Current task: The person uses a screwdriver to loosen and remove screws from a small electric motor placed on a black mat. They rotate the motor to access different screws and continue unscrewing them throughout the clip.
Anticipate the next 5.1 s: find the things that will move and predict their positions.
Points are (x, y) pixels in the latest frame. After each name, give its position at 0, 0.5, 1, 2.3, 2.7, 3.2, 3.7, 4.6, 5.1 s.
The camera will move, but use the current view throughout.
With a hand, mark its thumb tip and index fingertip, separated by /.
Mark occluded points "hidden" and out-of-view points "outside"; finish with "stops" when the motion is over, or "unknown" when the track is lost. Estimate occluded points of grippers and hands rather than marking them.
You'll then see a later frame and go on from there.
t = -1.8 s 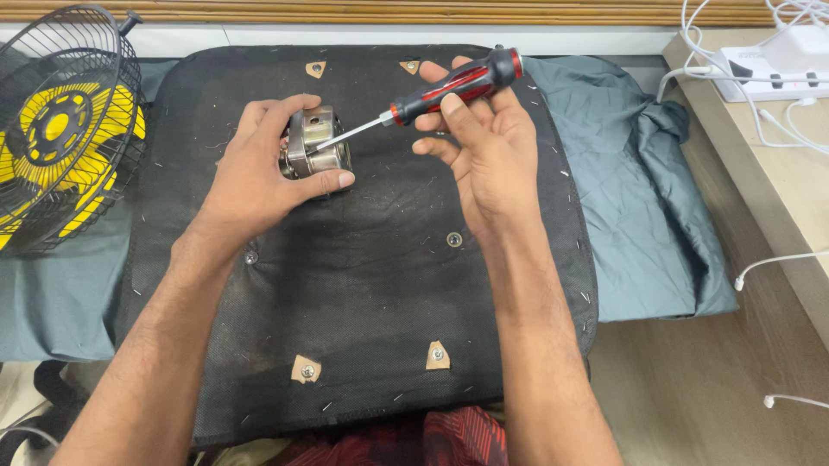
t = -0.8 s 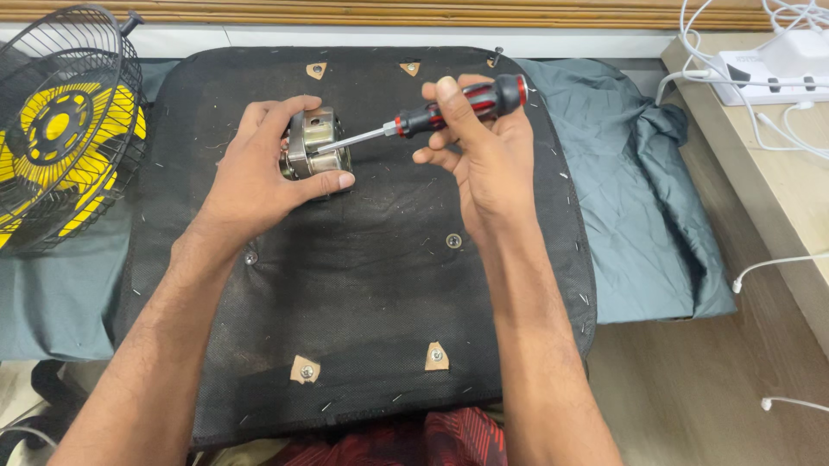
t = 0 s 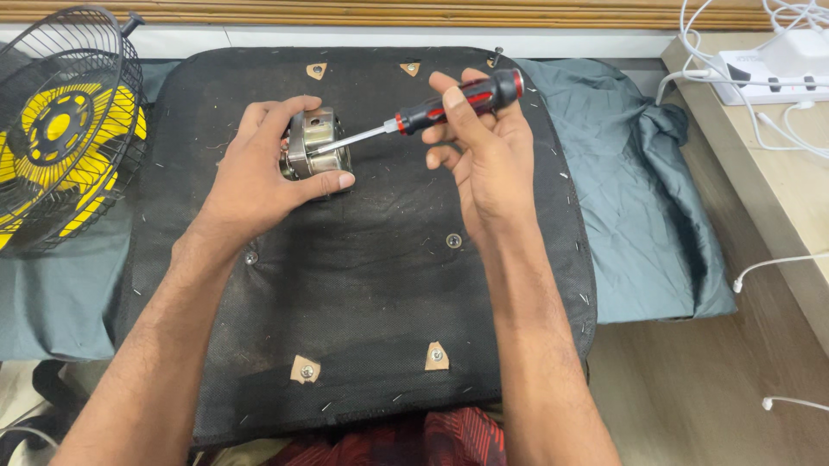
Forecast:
right hand: (459, 93)/(466, 76) (457, 92)/(462, 70) (446, 83)/(462, 85) (441, 93)/(456, 74) (444, 94)/(454, 70) (438, 94)/(460, 89) (448, 96)/(470, 66) (436, 94)/(453, 86) (448, 96)/(461, 74)

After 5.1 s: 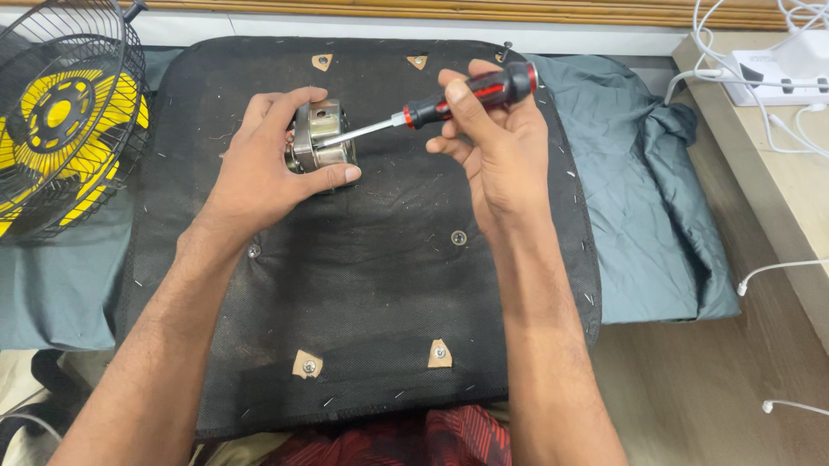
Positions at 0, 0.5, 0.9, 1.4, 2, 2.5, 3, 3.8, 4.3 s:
right hand: (461, 90)/(475, 68) (458, 84)/(470, 70) (456, 84)/(463, 65) (457, 74)/(469, 72) (452, 81)/(459, 64) (451, 79)/(459, 79) (463, 86)/(472, 67) (456, 83)/(458, 72) (445, 85)/(466, 85)

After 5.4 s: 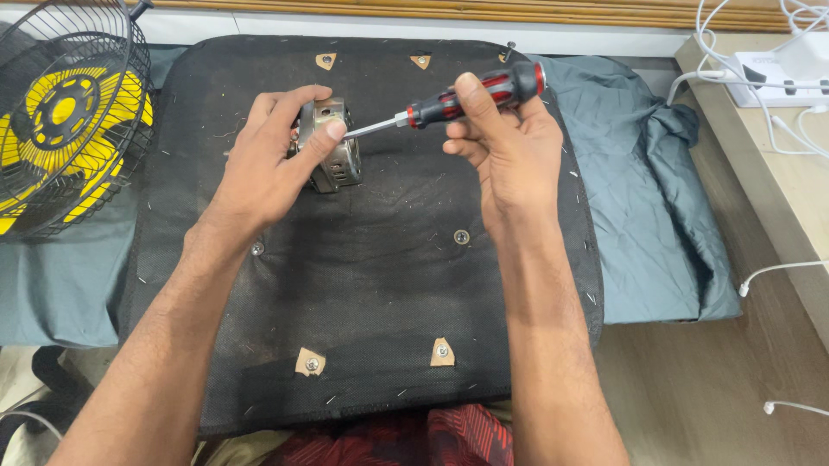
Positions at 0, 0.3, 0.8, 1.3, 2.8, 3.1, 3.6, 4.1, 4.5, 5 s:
left hand: (337, 126)/(324, 93) (330, 123)/(322, 95) (326, 117)/(324, 92) (328, 122)/(323, 94) (329, 120)/(325, 93) (331, 120)/(326, 93) (330, 121)/(327, 92) (333, 125)/(323, 95) (328, 120)/(323, 93) (356, 167)/(325, 99)
right hand: (467, 79)/(476, 84) (470, 77)/(469, 76) (471, 82)/(479, 73) (472, 80)/(478, 65) (473, 89)/(481, 67) (469, 82)/(466, 86) (465, 94)/(482, 69) (470, 87)/(482, 69) (475, 85)/(485, 68) (457, 80)/(470, 86)

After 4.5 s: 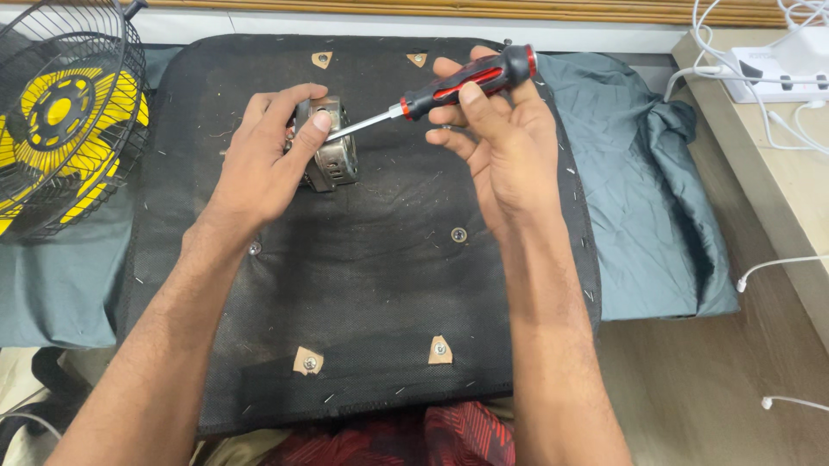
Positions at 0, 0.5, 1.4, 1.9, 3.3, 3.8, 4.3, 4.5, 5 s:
red and black screwdriver: (429, 100) (431, 108) (429, 116) (422, 96) (421, 108) (417, 99) stops
small metal electric motor: (312, 142) (312, 140) (311, 137) (309, 129) (304, 121) stops
left hand: (324, 118)/(319, 92) (353, 165)/(321, 97) (360, 175)/(321, 97) (346, 167)/(321, 87) (349, 141)/(316, 81) (345, 140)/(312, 79) stops
right hand: (471, 82)/(482, 65) (453, 78)/(466, 83) (464, 89)/(469, 79) (460, 80)/(461, 83) (459, 68)/(454, 79) (454, 82)/(465, 72) (443, 68)/(454, 75) (445, 72)/(464, 64) (454, 78)/(458, 74)

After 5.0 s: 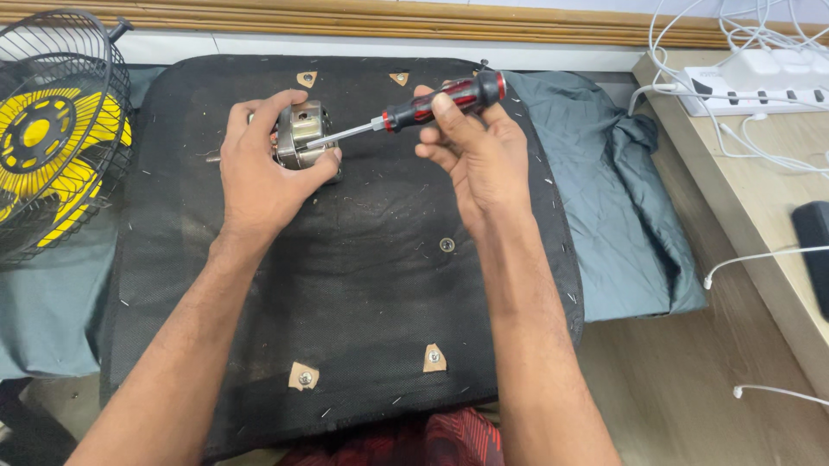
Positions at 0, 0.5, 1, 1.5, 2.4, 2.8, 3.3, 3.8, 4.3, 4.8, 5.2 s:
red and black screwdriver: (407, 116) (403, 129) (428, 163) (418, 172) (406, 165) stops
left hand: (331, 155)/(301, 98) (327, 149)/(296, 96) (292, 118)/(302, 95) (339, 152)/(309, 98) (337, 157)/(304, 96) stops
right hand: (439, 97)/(441, 93) (447, 112)/(443, 120) (481, 135)/(467, 151) (463, 154)/(456, 165) (459, 147)/(449, 132) (449, 140)/(440, 134) (448, 149)/(440, 135) (440, 155)/(441, 134) (434, 153)/(431, 137) (437, 151)/(430, 138) (442, 151)/(435, 136)

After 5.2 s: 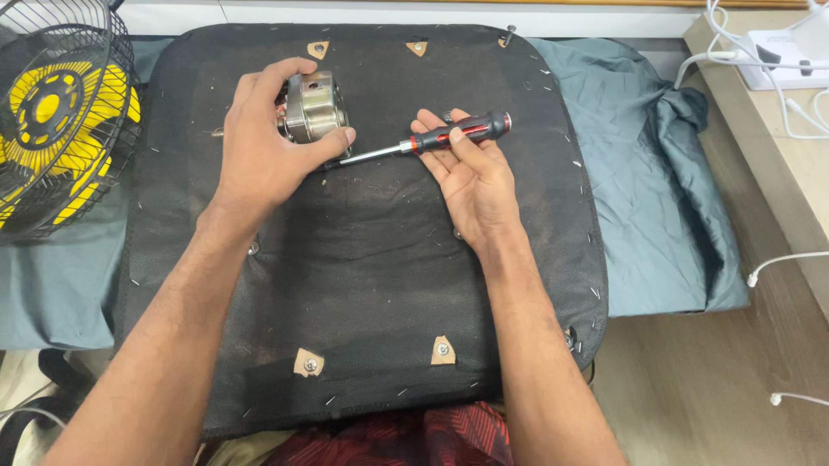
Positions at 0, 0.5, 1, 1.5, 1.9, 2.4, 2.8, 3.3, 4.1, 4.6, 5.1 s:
small metal electric motor: (303, 113) (306, 121) (308, 120) (313, 121) (316, 120) (318, 120) (316, 118) (320, 119) (305, 121) stops
left hand: (345, 139)/(311, 70) (354, 158)/(240, 103) (340, 199)/(266, 162) (335, 174)/(290, 177) (323, 165)/(305, 185) (316, 164)/(301, 180) (321, 170)/(303, 183) (318, 172)/(302, 193) (372, 157)/(386, 145) (373, 154)/(384, 153) (374, 157)/(371, 155)
right hand: (459, 132)/(453, 115) (456, 136)/(453, 115) (457, 144)/(458, 119) (459, 144)/(464, 118) (459, 147)/(464, 117) (464, 143)/(466, 117) (459, 134)/(461, 127) (462, 140)/(467, 122) (455, 134)/(457, 127) (453, 143)/(453, 126) (451, 151)/(447, 127)

